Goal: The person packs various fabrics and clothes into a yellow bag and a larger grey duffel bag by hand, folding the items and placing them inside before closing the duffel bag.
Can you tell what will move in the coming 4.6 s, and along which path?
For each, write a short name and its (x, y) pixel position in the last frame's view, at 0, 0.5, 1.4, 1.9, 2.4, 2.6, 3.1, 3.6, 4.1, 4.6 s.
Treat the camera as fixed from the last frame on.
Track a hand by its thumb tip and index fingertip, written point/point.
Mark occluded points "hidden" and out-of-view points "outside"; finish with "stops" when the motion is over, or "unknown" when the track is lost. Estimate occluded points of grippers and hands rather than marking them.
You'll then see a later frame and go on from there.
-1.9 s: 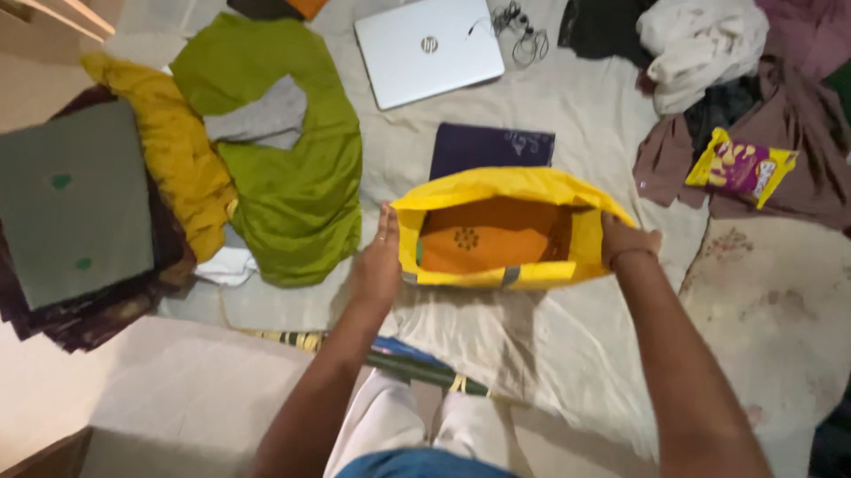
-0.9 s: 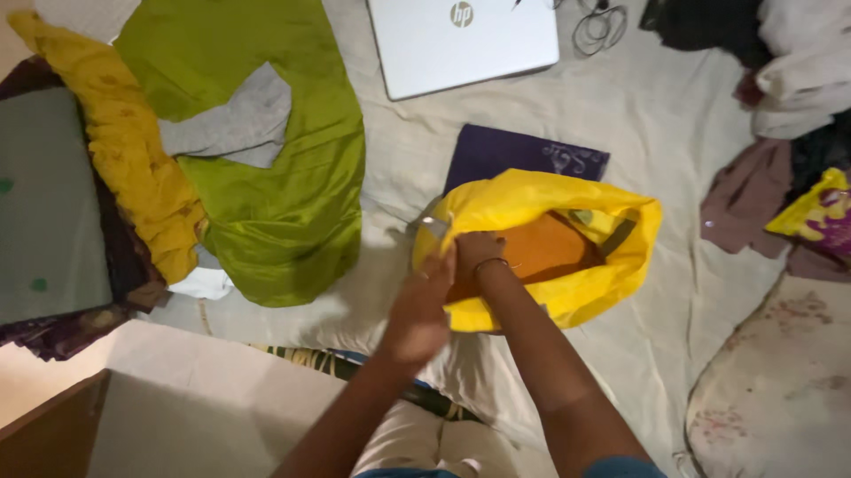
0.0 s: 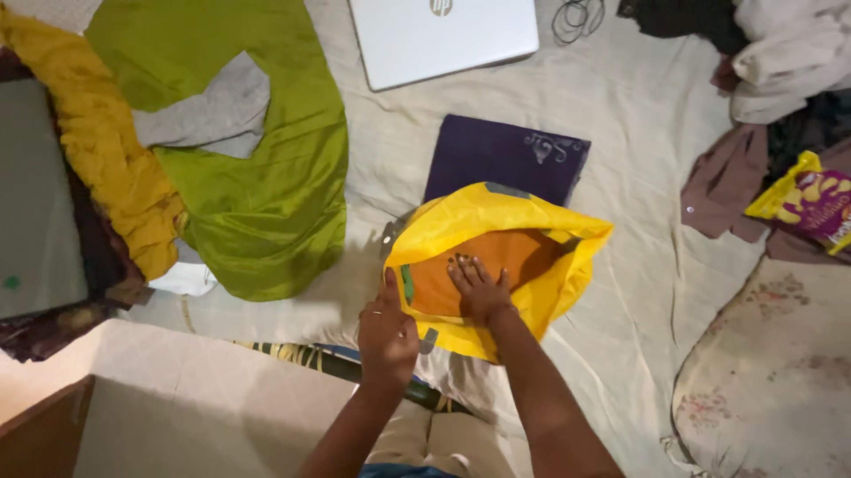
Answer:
yellow bag: (492, 268) (498, 269) (480, 291) (472, 316) (476, 295) (483, 301) (503, 287) (495, 242) (497, 254) (478, 349)
folded navy-purple patterned fabric: (508, 159) (508, 159) (508, 159) (508, 159) (508, 159) (508, 159) (508, 159) (504, 169) (506, 165) (548, 156)
folded orange fabric with flower print: (479, 270) (478, 265) (472, 271) (458, 271) stops
left hand: (403, 318)/(389, 271) (415, 335)/(401, 275) (346, 310)/(343, 252) (367, 324)/(370, 280) (491, 420)/(517, 399) (491, 417)/(518, 397) (492, 281)/(518, 267) (434, 244)/(432, 247) (416, 238)/(435, 221) (385, 261)/(403, 216)
right hand: (468, 303)/(456, 271) (534, 272)/(544, 248) (530, 341)/(532, 310) (541, 379)/(537, 362) (530, 349)/(512, 332) (534, 355)/(515, 337) (572, 241)/(570, 230) (541, 202)/(572, 197) (544, 190)/(557, 179) (607, 211)/(640, 201)

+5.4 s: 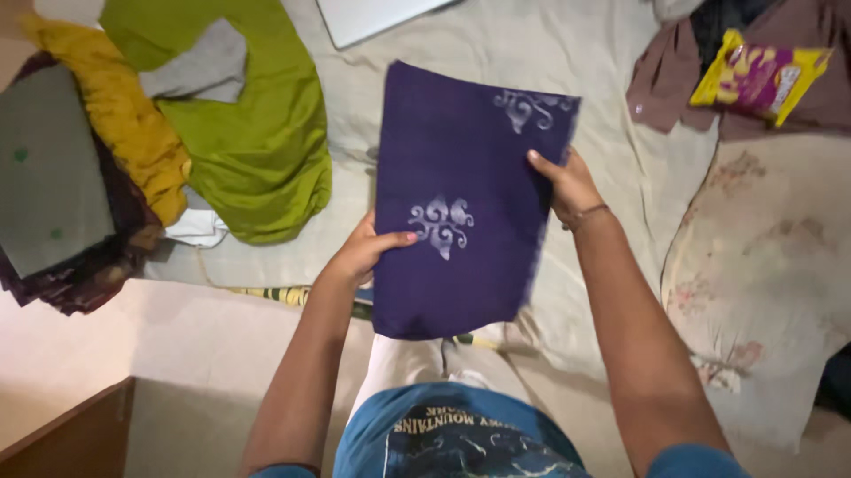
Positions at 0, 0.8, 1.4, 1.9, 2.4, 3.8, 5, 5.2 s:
yellow bag: hidden (512, 115) (512, 115) (449, 130) (438, 135) (483, 137) (450, 101) (443, 112)
folded navy-purple patterned fabric: (468, 202) (388, 247) (452, 212) (614, 125) (564, 56) (414, 168) (463, 165) (440, 174)
left hand: (412, 240)/(410, 206) (328, 284)/(341, 259) (389, 237)/(407, 229) (439, 190)/(432, 183) (432, 190)/(431, 176) (366, 179)/(360, 153) (362, 210)/(374, 201) (356, 208)/(364, 199)
right hand: (531, 154)/(534, 141) (447, 215)/(431, 223) (511, 214)/(502, 214) (646, 193)/(675, 163) (583, 161)/(602, 129) (434, 230)/(420, 219) (444, 212)/(438, 174) (440, 223)/(451, 191)

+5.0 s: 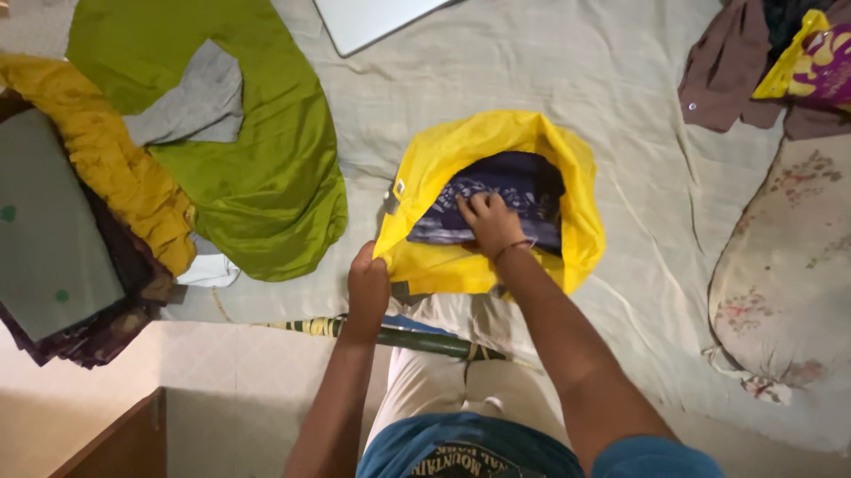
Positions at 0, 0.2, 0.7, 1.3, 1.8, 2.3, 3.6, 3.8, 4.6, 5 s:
yellow bag: (489, 206) (479, 217) (502, 196) (506, 180) (496, 185) (496, 171) (650, 286) (712, 317) (699, 274) (685, 285)
folded navy-purple patterned fabric: (489, 202) (463, 210) (510, 201) (499, 170) (489, 180) (467, 167) (658, 331) (614, 288) (648, 272) (611, 277)
left hand: (379, 262)/(390, 247) (371, 257)/(378, 244) (347, 214)/(356, 204) (381, 204)/(384, 147) (381, 203)/(380, 131) (385, 206)/(384, 140) (520, 313)/(549, 241) (555, 306)/(582, 235) (564, 292)/(588, 228) (560, 301)/(563, 240)
right hand: (468, 245)/(458, 202) (464, 256)/(474, 217) (585, 182)/(594, 180) (591, 170)/(589, 153) (720, 56)/(681, 62) (486, 199)/(472, 173) (689, 312)/(686, 280) (640, 290)/(643, 262) (544, 255)/(559, 213) (522, 301)/(560, 255)

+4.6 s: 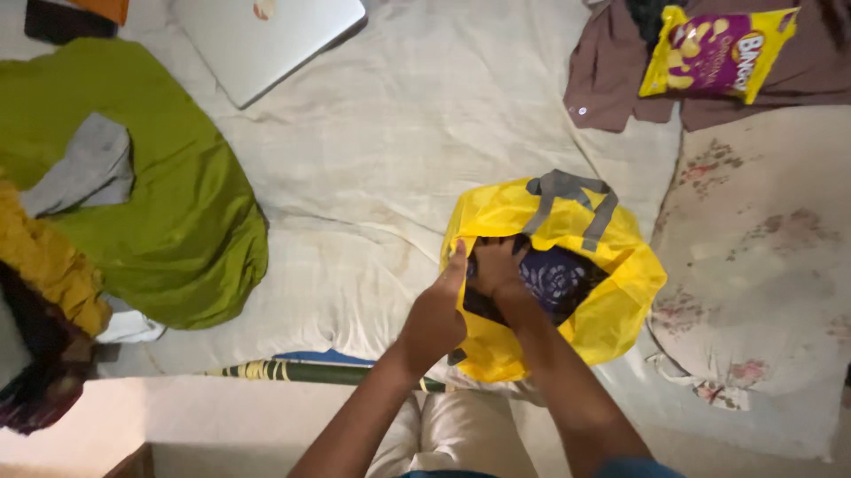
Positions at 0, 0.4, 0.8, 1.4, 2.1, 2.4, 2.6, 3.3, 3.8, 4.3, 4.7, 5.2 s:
yellow bag: (552, 276) (554, 291) (541, 284) (534, 277) (657, 253) stops
folded navy-purple patterned fabric: (543, 279) (517, 289) (524, 294) (507, 369) stops
folded grey-green fabric: (11, 339) (11, 339) (11, 339) (11, 339) (11, 339) (11, 339) (11, 339) (69, 315) (81, 310) (73, 303) (56, 307) outside
left hand: (446, 311)/(457, 242) (449, 321)/(442, 257) (444, 314)/(437, 244) (400, 334)/(378, 289) outside outside outside outside outside outside outside outside
right hand: (464, 273)/(475, 228) (451, 323)/(485, 271) (549, 305)/(592, 278) (540, 272)/(556, 247) outside/(144, 471) outside (164, 476)/(102, 458) (147, 312)/(165, 292) (132, 303)/(158, 287) (136, 299)/(162, 290) (101, 306)/(122, 294) outside

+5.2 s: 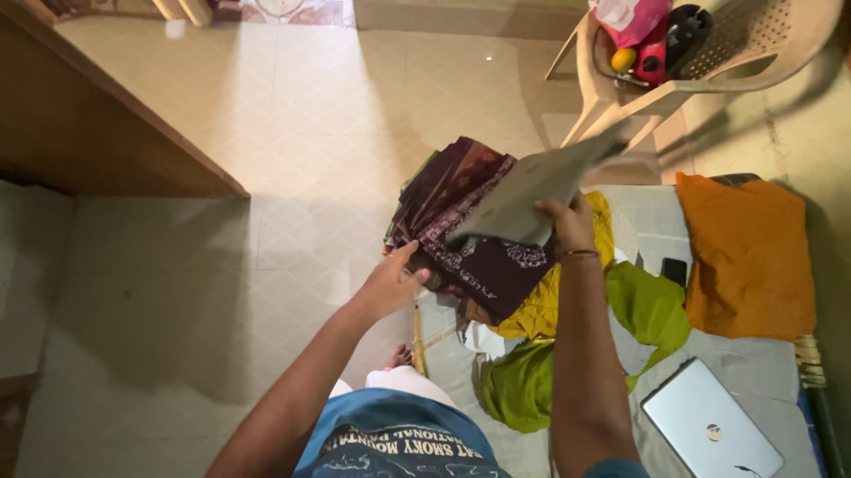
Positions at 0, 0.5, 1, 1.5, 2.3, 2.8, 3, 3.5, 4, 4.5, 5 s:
folded grey-green fabric: (539, 193) (372, 255) (352, 244) (326, 258) (342, 253) (350, 278) (394, 302) (640, 370) hidden hidden hidden
folded maroon fabric with white print: (489, 252) (489, 252) (489, 252) (499, 229) (570, 247) (605, 459) outside outside outside outside outside
left hand: (426, 274)/(415, 243) (387, 241)/(382, 251) (356, 259)/(359, 248) (326, 264)/(327, 257) (336, 256)/(340, 247) (358, 265)/(363, 259) (397, 290)/(398, 279) (523, 439)/(546, 465) outside (625, 433)/(633, 469) (666, 469)/(672, 451)
right hand: (542, 201)/(552, 180) (388, 299)/(386, 281) (463, 270)/(476, 260) (522, 261)/(531, 264) (597, 264)/(587, 261) outside/(631, 468) outside outside outside outside outside

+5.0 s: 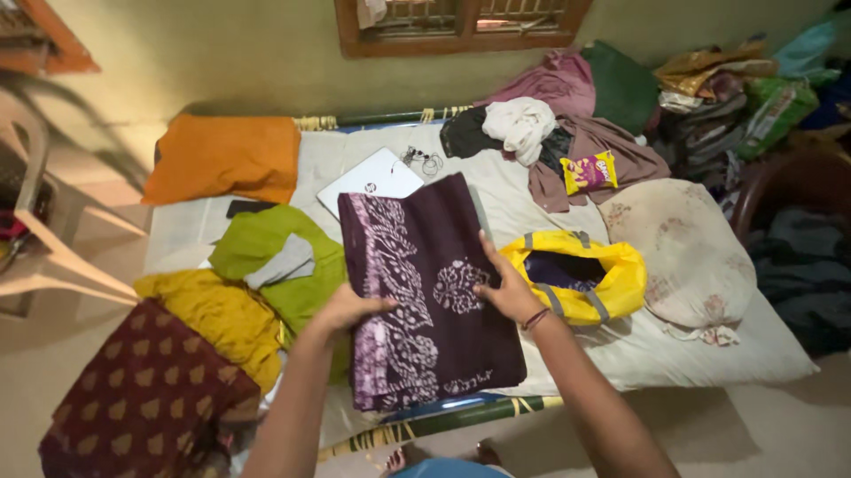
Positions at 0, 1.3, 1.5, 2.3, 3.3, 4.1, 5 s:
yellow bag: (572, 276) (572, 276) (572, 276) (572, 276) (560, 287) (586, 262) (588, 249)
folded grey-green fabric: hidden (559, 263) (596, 299) (562, 232) (654, 234) (523, 232) hidden
folded maroon fabric with white print: (428, 292) (604, 287) (632, 284) (598, 246) (696, 203) (529, 250) (583, 270)
left hand: (393, 303)/(387, 288) (624, 341)/(599, 328) (664, 341)/(611, 310) (577, 271)/(569, 272) (530, 271)/(525, 272) (517, 265)/(505, 246) (536, 267)/(530, 232)
right hand: (472, 292)/(483, 231) (575, 311)/(609, 295) (628, 305)/(642, 288) (586, 291)/(614, 255) (662, 243)/(690, 225) (562, 275)/(557, 247) (599, 297)/(589, 293)

